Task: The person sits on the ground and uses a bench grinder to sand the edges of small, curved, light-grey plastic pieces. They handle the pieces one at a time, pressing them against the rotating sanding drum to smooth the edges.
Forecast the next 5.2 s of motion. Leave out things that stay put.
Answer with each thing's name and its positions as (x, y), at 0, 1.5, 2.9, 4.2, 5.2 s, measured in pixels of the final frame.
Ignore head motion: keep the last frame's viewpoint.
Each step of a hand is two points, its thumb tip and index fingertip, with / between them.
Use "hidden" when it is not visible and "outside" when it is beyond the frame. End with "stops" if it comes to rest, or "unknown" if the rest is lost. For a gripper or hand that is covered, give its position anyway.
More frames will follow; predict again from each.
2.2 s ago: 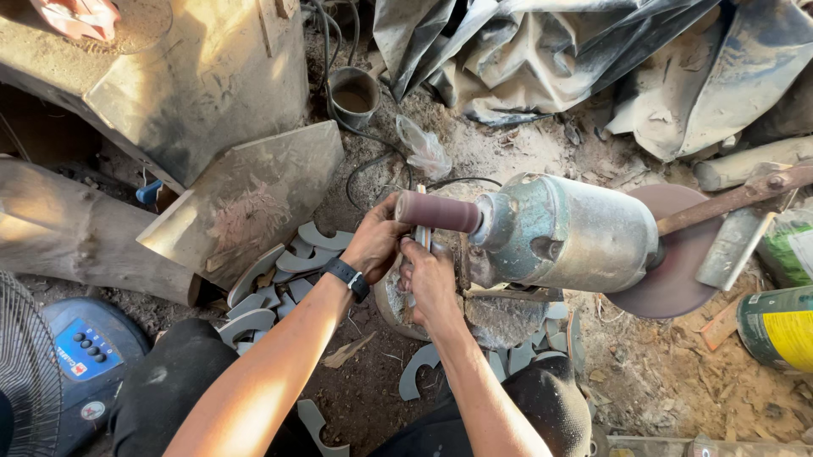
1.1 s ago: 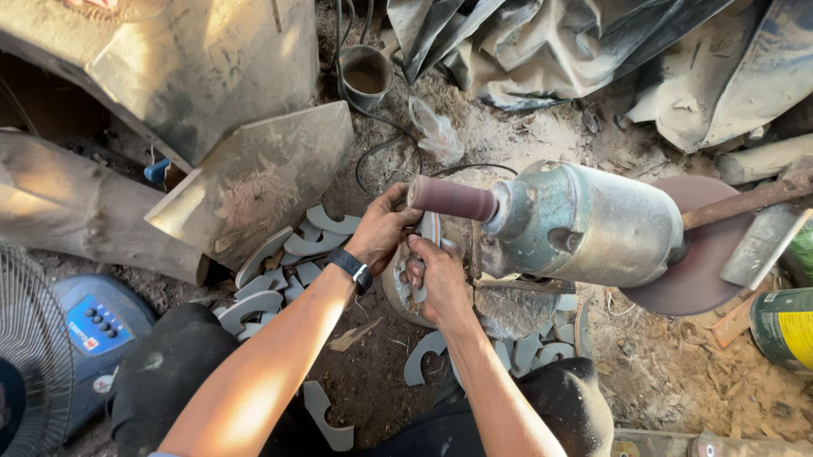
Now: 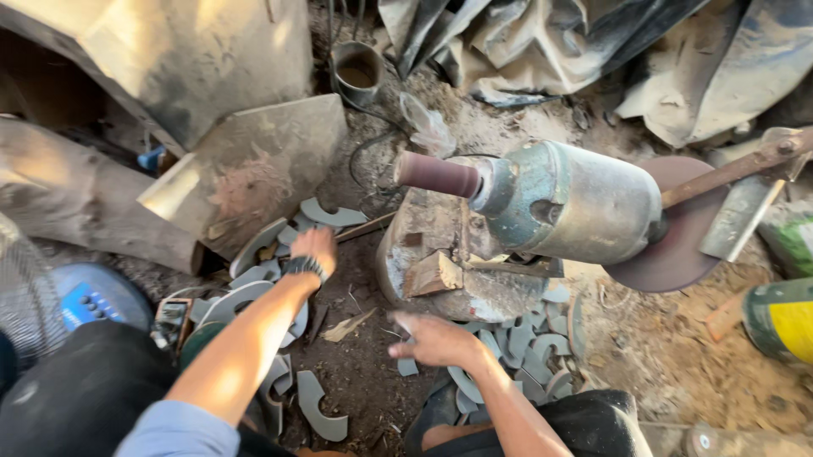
curved grey plastic piece: (292, 239) (433, 163) (436, 165) (426, 187) (439, 163)
left hand: (330, 241)/(329, 237) (412, 183)/(423, 171) (416, 182)/(424, 168) (409, 198)/(418, 195) (419, 181)/(428, 166)
right hand: (391, 350)/(394, 312) (405, 205)/(407, 210) (407, 205)/(421, 200) (404, 224)/(404, 227) (412, 207)/(422, 213)

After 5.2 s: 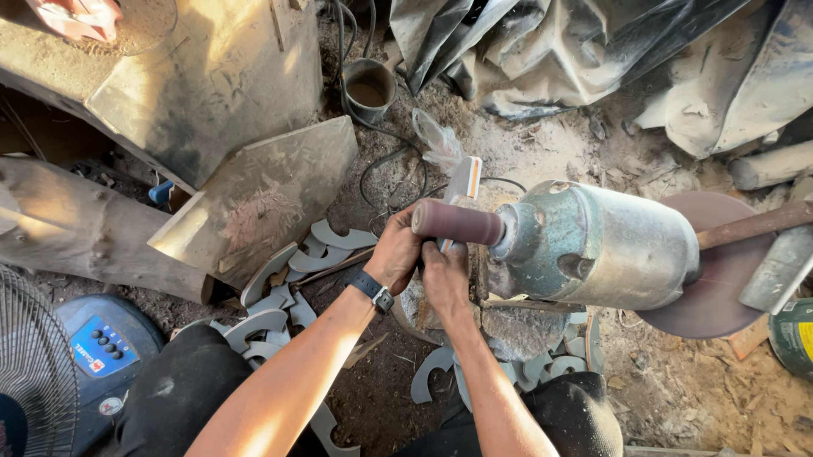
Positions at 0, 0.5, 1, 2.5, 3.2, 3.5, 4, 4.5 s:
curved grey plastic piece: (459, 201) (446, 227) (429, 261) (443, 272) (444, 254) (434, 276) (403, 305) (402, 276)
left hand: (439, 223)/(448, 207) (426, 246)/(439, 239) (414, 227)/(422, 217) (424, 249)/(436, 241) (434, 235)/(444, 220) (421, 250)/(430, 243) (394, 279)/(398, 262) (359, 268)/(365, 269)
right hand: (430, 246)/(440, 248) (423, 270)/(422, 276) (423, 283)/(428, 274) (431, 287)/(447, 291) (433, 274)/(444, 276) (423, 292)/(438, 297) (439, 305)/(436, 312) (454, 292)/(444, 288)

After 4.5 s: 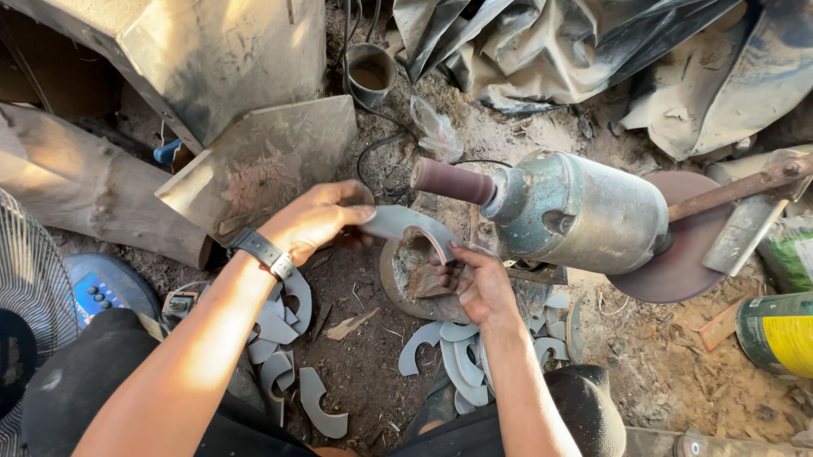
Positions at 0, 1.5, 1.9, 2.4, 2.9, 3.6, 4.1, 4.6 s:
curved grey plastic piece: (409, 225) (443, 203) (444, 203) (403, 254) (505, 352) hidden hidden hidden
curved grey plastic piece: hidden hidden hidden hidden hidden (378, 236) (404, 204) (442, 160)
left hand: (372, 208)/(376, 213) (430, 191)/(442, 169) (431, 189)/(440, 166) (359, 195)/(364, 200) (313, 301)/(317, 292) (359, 227)/(366, 219) (392, 199)/(401, 208) (420, 185)/(430, 170)
right hand: (455, 246)/(446, 244) (426, 212)/(421, 216) (426, 212)/(421, 218) (403, 263)/(399, 273) (510, 364)/(521, 346) (398, 290)/(413, 241) (406, 248)/(402, 253) (414, 206)/(416, 210)

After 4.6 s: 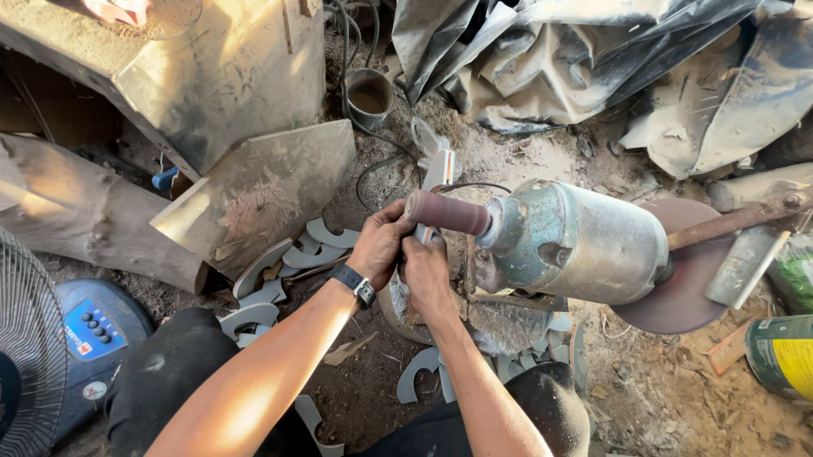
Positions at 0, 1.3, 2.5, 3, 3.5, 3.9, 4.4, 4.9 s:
curved grey plastic piece: (434, 194) (448, 196) (441, 212) (453, 196) (449, 196) (439, 228) (441, 233) (437, 251)
left hand: (413, 220)/(423, 204) (429, 213)/(434, 198) (424, 226)/(432, 218) (432, 210)/(437, 199) (430, 217)/(439, 203) (424, 234)/(433, 228) (428, 218)/(433, 200) (426, 229)/(433, 221)
right hand: (408, 240)/(410, 243) (418, 233)/(427, 228) (419, 248)/(419, 253) (423, 237)/(432, 233) (423, 242)/(426, 246) (417, 261)/(419, 269) (432, 250)/(446, 247) (426, 263)/(439, 270)

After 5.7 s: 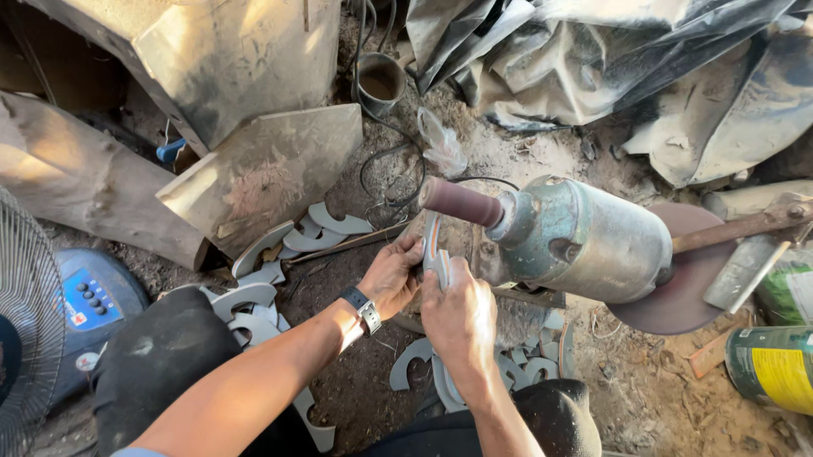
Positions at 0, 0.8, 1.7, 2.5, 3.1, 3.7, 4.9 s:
curved grey plastic piece: (434, 249) (442, 252) (443, 249) (449, 244) (453, 219) (433, 262) (438, 254)
left hand: (420, 246)/(430, 238) (428, 236)/(438, 223) (428, 233)/(436, 228) (433, 229)/(443, 221) (439, 215)/(450, 203) (419, 254)/(429, 245) (421, 211)/(430, 191)
right hand: (430, 274)/(443, 278) (438, 262)/(452, 267) (439, 261)/(452, 266) (442, 249)/(457, 256) (442, 238)/(453, 235) (432, 279)/(443, 285) (425, 249)/(427, 261)

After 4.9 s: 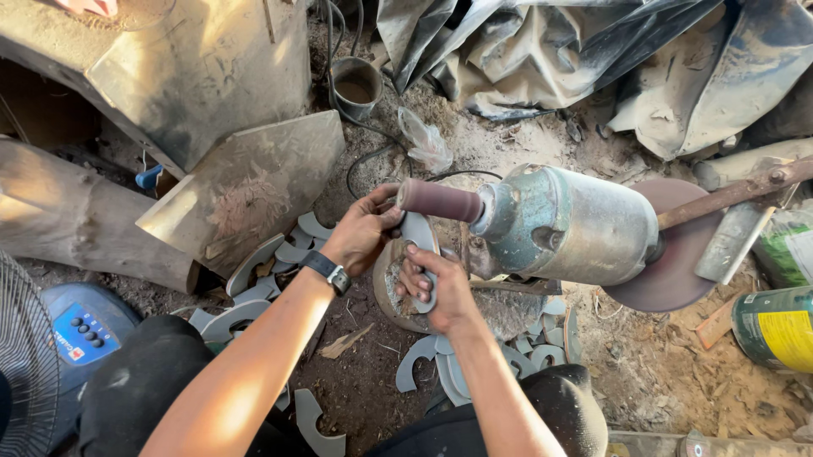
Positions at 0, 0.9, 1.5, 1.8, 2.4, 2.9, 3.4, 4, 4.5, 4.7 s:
curved grey plastic piece: (422, 251) (427, 225) (396, 262) (449, 364) hidden hidden hidden hidden hidden hidden
curved grey plastic piece: (300, 255) (300, 255) (300, 255) (300, 255) (305, 250) (356, 252) (411, 220) (410, 172) (407, 167) (409, 165)
left hand: (402, 210)/(410, 188) (418, 204)/(426, 188) (364, 213)/(370, 211) (271, 273)/(273, 271) (313, 265)/(314, 253) (358, 214)/(365, 230) (398, 231)/(408, 231) (391, 197)/(399, 191) (392, 187)/(401, 187) (393, 186)/(403, 185)
right hand: (407, 248)/(410, 260) (410, 227)/(407, 233) (388, 272)/(386, 281) (456, 362)/(462, 352) (403, 384)/(408, 367) (374, 280)/(374, 270) (393, 253)/(393, 251) (392, 226)/(391, 230) (388, 224)/(382, 224) (390, 220)/(392, 221)

